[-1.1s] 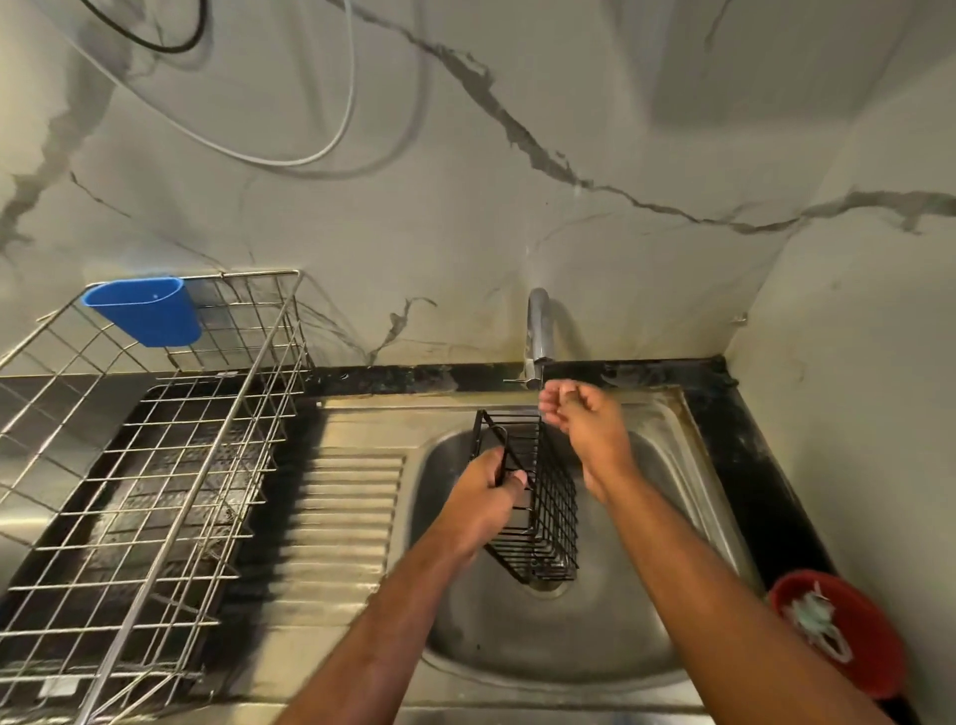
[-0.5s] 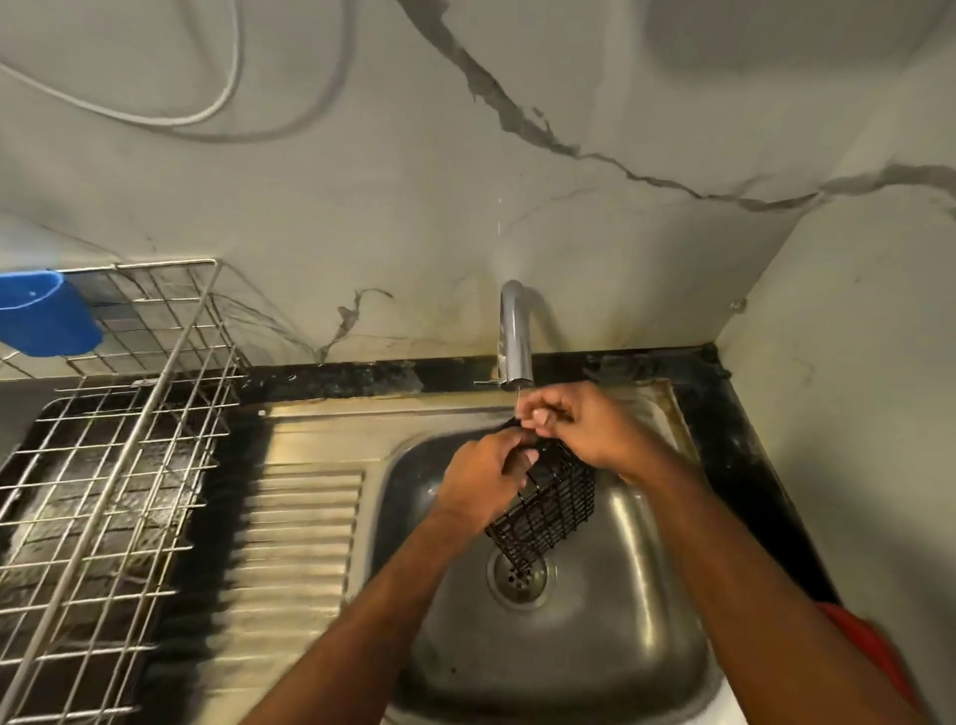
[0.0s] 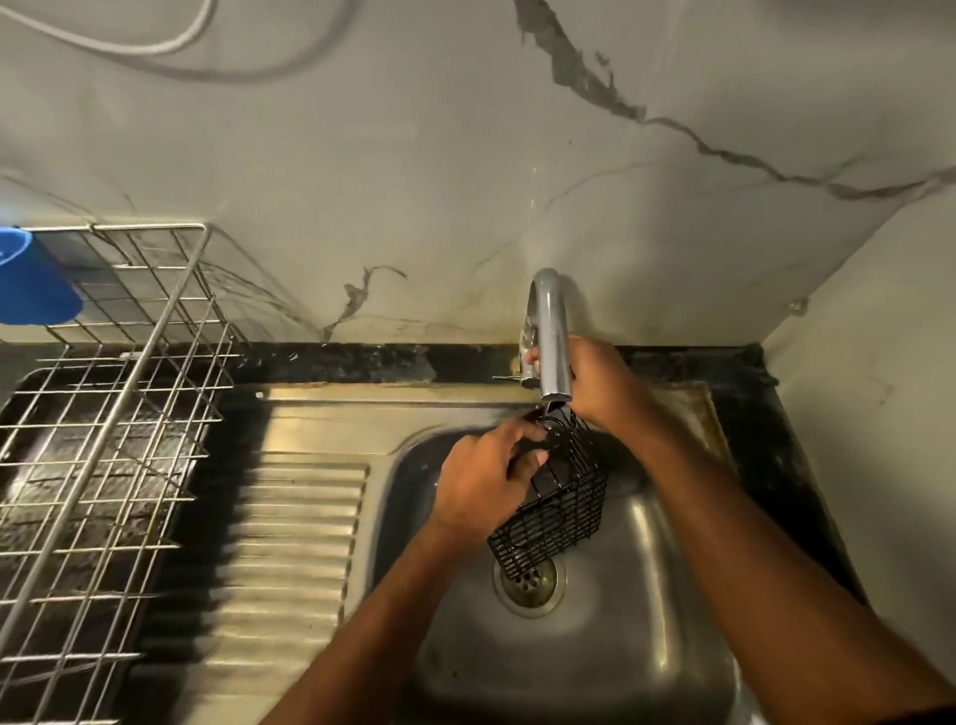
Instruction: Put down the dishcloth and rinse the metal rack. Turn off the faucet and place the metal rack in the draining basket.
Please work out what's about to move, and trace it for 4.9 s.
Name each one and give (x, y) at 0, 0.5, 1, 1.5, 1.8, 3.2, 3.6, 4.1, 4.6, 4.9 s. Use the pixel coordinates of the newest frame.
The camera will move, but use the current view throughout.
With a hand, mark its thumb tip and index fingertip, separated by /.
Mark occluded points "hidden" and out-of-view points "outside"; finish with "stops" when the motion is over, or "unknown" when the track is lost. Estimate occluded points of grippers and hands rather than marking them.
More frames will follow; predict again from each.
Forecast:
black wire rack: (548, 496) (540, 496) (537, 504) (515, 538) (497, 585) outside outside outside outside outside
left hand: (543, 449)/(539, 429) (533, 463)/(530, 455) (527, 464)/(527, 460) (416, 507)/(432, 512) (344, 563)/(365, 588) outside outside outside outside outside
right hand: (545, 375)/(538, 366) (501, 379)/(494, 382) (575, 374)/(559, 365) (625, 544)/(614, 526) (623, 565)/(631, 533) outside/(358, 503) outside outside outside/(72, 414) outside/(101, 426)

